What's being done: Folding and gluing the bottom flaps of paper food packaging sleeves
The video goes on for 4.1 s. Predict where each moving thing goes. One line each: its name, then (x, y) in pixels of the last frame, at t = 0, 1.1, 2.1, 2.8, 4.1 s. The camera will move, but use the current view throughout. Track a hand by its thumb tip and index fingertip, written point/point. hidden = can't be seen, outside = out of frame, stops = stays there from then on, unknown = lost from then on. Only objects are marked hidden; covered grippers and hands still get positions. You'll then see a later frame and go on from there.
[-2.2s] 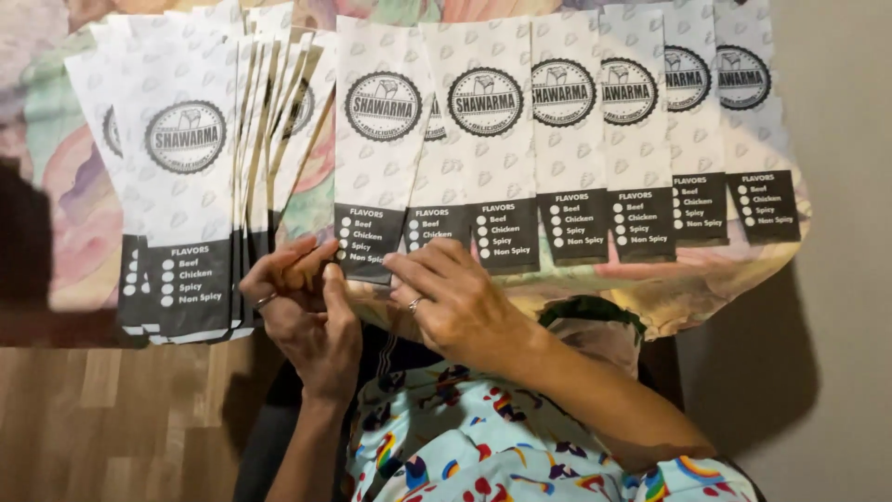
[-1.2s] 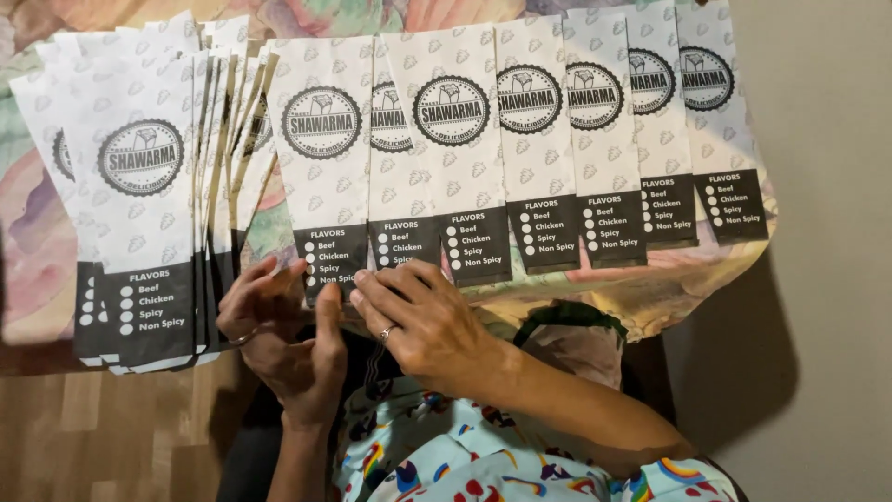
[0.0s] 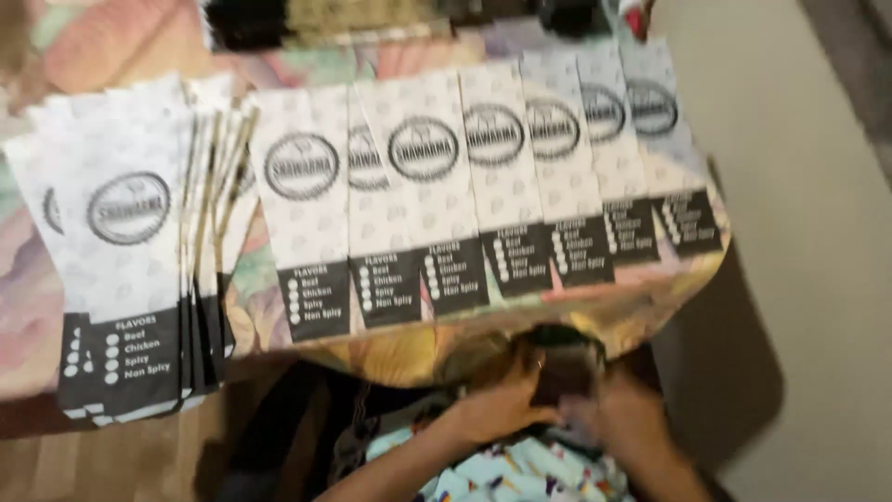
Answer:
white and black shawarma paper sleeve: (307, 206) (307, 206) (307, 206) (324, 193) hidden
batch of folded shawarma paper sleeves: (502, 179) (502, 179) (502, 179) (497, 179) (468, 188)
left hand: (560, 423)/(539, 349) (516, 379)/(514, 385) (516, 412)/(505, 422) (343, 212)/(288, 220) (373, 197)/(324, 200)
right hand: (565, 408)/(592, 367) (573, 388)/(580, 371) (658, 346)/(667, 346) (666, 149)/(689, 140) (550, 155)/(555, 138)

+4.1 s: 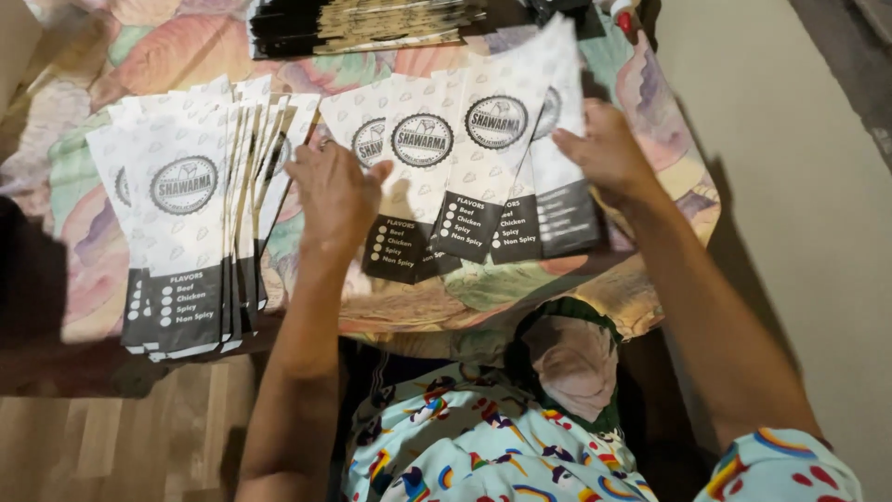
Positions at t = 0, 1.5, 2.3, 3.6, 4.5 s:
batch of folded shawarma paper sleeves: (474, 165) (412, 126) (482, 151) (472, 168) (473, 169)
left hand: (391, 173)/(348, 176) (353, 119)/(376, 95) (362, 147)/(338, 121) (426, 158)/(399, 119) (430, 160)/(398, 118)
right hand: (546, 133)/(551, 119) (493, 122)/(487, 105) (564, 169)/(594, 139) (634, 166)/(644, 161) (614, 193)/(625, 129)

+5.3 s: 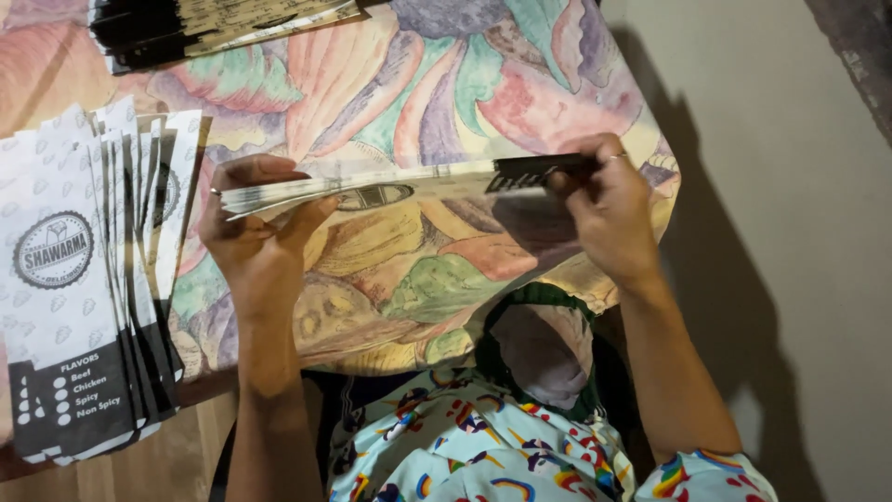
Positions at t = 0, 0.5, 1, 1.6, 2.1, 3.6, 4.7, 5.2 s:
batch of folded shawarma paper sleeves: (404, 185) (527, 387) (442, 418) (450, 376) (470, 358) outside hidden hidden
small stack of shawarma paper sleeves: hidden hidden hidden hidden hidden (51, 268) (91, 277) (355, 142)
left hand: (334, 195)/(284, 169) (576, 482)/(546, 352) (372, 449)/(431, 443) (483, 419)/(444, 332) (472, 355)/(452, 349) (113, 255)/(14, 262) (101, 297)/(22, 296) (339, 182)/(329, 176)
right hand: (568, 189)/(563, 164) (578, 364)/(578, 323) (587, 354)/(581, 338) (493, 373)/(498, 356) (500, 345)/(457, 316) outside (489, 20)/(499, 3) (432, 202)/(435, 177)

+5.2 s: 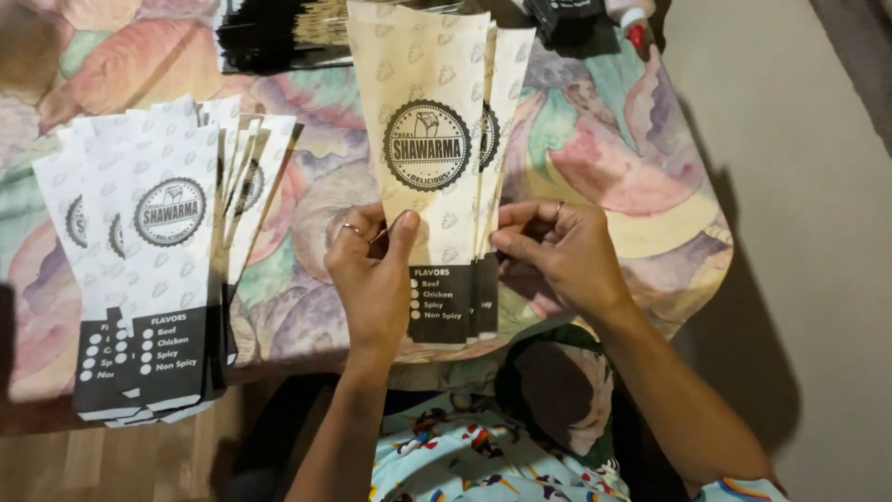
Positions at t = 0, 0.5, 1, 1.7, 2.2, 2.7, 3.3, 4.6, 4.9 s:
small stack of shawarma paper sleeves: (435, 179) (439, 187) (437, 190) (385, 194) (387, 203) (387, 203) (387, 203) (387, 203) (379, 197)
white and black shawarma paper sleeve: hidden (508, 198) (502, 197) (523, 172) (543, 174) (548, 169) (559, 167) (553, 168) (542, 166)
left hand: (414, 212)/(405, 205) (410, 209)/(411, 212) (424, 210)/(409, 202) (370, 215)/(338, 200) (568, 301)/(569, 291) (558, 289)/(563, 279) (579, 292)/(569, 290) (481, 263)/(468, 239) (401, 251)/(334, 227)
right hand: (494, 244)/(498, 220) (515, 216)/(525, 186) (502, 224)/(519, 217) (558, 196)/(567, 182) (594, 284)/(588, 276) (590, 293)/(587, 280) (591, 284)/(590, 283) (549, 256)/(600, 216) (558, 251)/(581, 205)

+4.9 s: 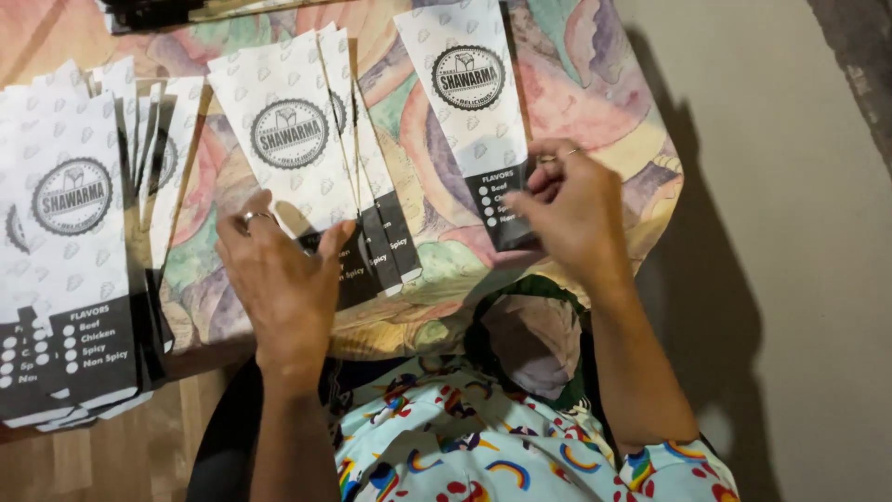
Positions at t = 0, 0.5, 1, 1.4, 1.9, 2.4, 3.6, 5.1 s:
white and black shawarma paper sleeve: (479, 117) (600, 91) stops
white and black shawarma paper sleeve: hidden hidden (438, 151) (465, 156) (467, 144) (466, 150) (539, 108) (540, 108)
white and black shawarma paper sleeve: hidden hidden hidden hidden hidden (450, 151) (452, 134) (452, 132)
left hand: (342, 224)/(265, 205) (272, 216)/(244, 195) (411, 204)/(393, 167) (434, 203)/(424, 189) (433, 194)/(419, 180) (423, 190)/(420, 171) (452, 189)/(442, 160) (554, 244)/(542, 241)
right hand: (508, 208)/(528, 157) (628, 158)/(653, 139) (491, 202)/(490, 181) (490, 215)/(512, 198) (492, 197)/(519, 159) (478, 192)/(494, 181) (560, 134)/(581, 125) (584, 235)/(580, 224)

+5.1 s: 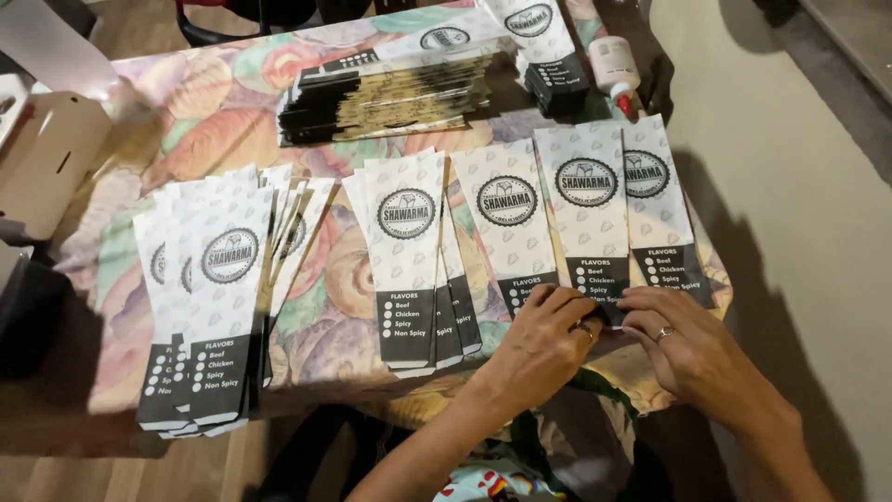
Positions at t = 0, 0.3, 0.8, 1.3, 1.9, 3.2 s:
left hand: (601, 336)/(590, 332) (600, 333)/(601, 323) (589, 321)/(594, 327) (584, 331)/(587, 320) (589, 323)/(595, 318) (606, 319)/(603, 300)
right hand: (630, 331)/(626, 321) (624, 339)/(621, 314) (617, 328)/(627, 317) (615, 314)/(618, 309) (621, 306)/(640, 293) (620, 288)/(645, 281)

